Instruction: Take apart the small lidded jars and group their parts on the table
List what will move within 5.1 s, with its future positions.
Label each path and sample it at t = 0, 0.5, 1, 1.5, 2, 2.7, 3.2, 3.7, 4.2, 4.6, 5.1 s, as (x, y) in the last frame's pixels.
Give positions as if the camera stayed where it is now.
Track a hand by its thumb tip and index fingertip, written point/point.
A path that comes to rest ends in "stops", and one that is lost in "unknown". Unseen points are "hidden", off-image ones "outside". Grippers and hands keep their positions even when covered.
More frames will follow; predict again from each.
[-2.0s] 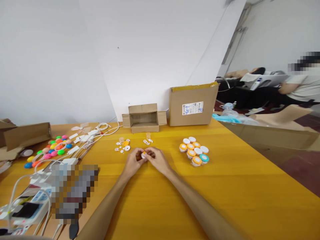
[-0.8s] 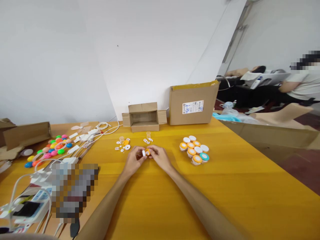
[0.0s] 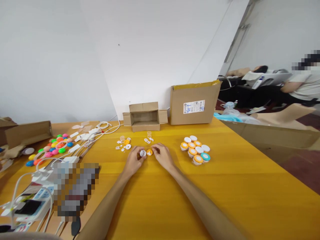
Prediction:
white round cap: (143, 153) (142, 152) (144, 150) (145, 142) stops
left hand: (144, 156)/(146, 151) (143, 155)/(143, 151) (142, 154)/(145, 153) (143, 156)/(148, 147) (148, 158)/(150, 157) (148, 157)/(149, 158) stops
right hand: (153, 150)/(148, 150) (150, 153)/(146, 154) (150, 154)/(146, 156) (151, 154)/(147, 154) (151, 154)/(150, 155) (150, 156)/(149, 157) stops

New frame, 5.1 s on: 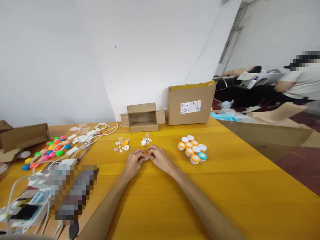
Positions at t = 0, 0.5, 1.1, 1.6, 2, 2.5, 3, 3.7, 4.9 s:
right hand: (148, 156)/(147, 159) (148, 156)/(147, 158) (150, 157)/(145, 159) (150, 157)/(147, 159) (149, 158)/(148, 159) (149, 156)/(148, 157) (153, 151)/(151, 152) (146, 160)/(144, 158) (145, 164)/(146, 163)

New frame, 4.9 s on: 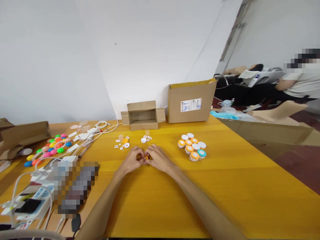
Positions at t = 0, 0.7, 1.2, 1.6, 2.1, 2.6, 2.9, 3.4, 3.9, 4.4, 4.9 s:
tiny white plastic piece: hidden hidden hidden (143, 150) (144, 149) (145, 147) (145, 147) (145, 146) (146, 144) stops
left hand: (142, 160)/(143, 161) (142, 154)/(140, 155) (142, 152)/(142, 155) (139, 153)/(141, 151) (137, 153)/(142, 150) (137, 155)/(143, 151) (137, 152)/(142, 151) (138, 152)/(142, 151) (137, 153)/(142, 154) (147, 165)/(146, 159) (146, 160)/(147, 158)
right hand: (145, 162)/(146, 160) (142, 166)/(145, 159) (151, 154)/(149, 153) (149, 155)/(144, 154) (152, 155)/(143, 151) (150, 158)/(149, 155) (148, 155)/(146, 149) (146, 153)/(144, 148) (145, 152)/(145, 147) (151, 150)/(146, 147) (149, 156)/(147, 160)

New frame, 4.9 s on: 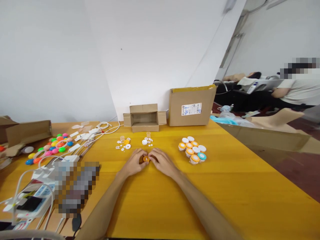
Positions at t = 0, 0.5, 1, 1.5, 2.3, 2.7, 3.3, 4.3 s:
orange plastic disc: (146, 159) (143, 151) (143, 153) hidden hidden hidden hidden hidden
left hand: (147, 161)/(148, 159) (143, 153)/(144, 149) (143, 155)/(146, 152) (147, 157)/(147, 159) stops

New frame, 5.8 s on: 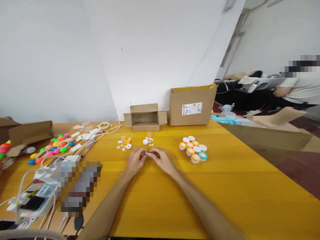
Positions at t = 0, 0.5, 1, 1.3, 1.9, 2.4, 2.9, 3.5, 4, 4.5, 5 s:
small white gear: (146, 153) (161, 149) (157, 151) hidden hidden hidden hidden (150, 147) stops
left hand: (146, 154)/(148, 154) (146, 156)/(145, 150) (146, 155)/(146, 155) (146, 155)/(148, 149) (147, 152)/(147, 144) (148, 151)/(147, 142) (148, 151)/(149, 145) (143, 151)/(147, 150) (141, 152)/(148, 146) (144, 153)/(152, 146) (144, 152)/(150, 145)
right hand: (149, 153)/(147, 155) (161, 148)/(158, 151) (159, 150)/(154, 149) (157, 151)/(154, 152) (155, 152)/(150, 147) (151, 154)/(148, 146) (151, 153)/(149, 146) (150, 154)/(149, 150) (153, 153)/(151, 152) (153, 154)/(150, 153) (154, 151)/(151, 147)

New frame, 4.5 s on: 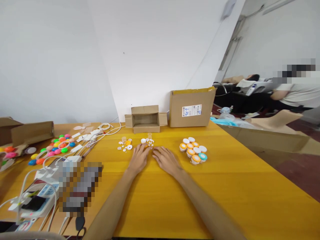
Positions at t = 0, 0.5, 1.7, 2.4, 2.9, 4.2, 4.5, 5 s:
small jar with orange-rimmed lid: (183, 147) (183, 147) (183, 147) hidden hidden (188, 152) (183, 155) (159, 153)
left hand: (144, 154)/(153, 147) (145, 153)/(151, 146) (149, 154)/(152, 149) (151, 157)/(153, 150) (151, 157)/(154, 150) (148, 153)/(149, 148) (148, 153)/(149, 148) (155, 162)/(157, 155)
right hand: (153, 155)/(151, 154) (155, 152)/(152, 148) (155, 144)/(151, 137) (176, 145)/(180, 141) (180, 150)/(181, 146) (188, 150)/(185, 150) (180, 155)/(179, 154) (155, 154)/(156, 151)

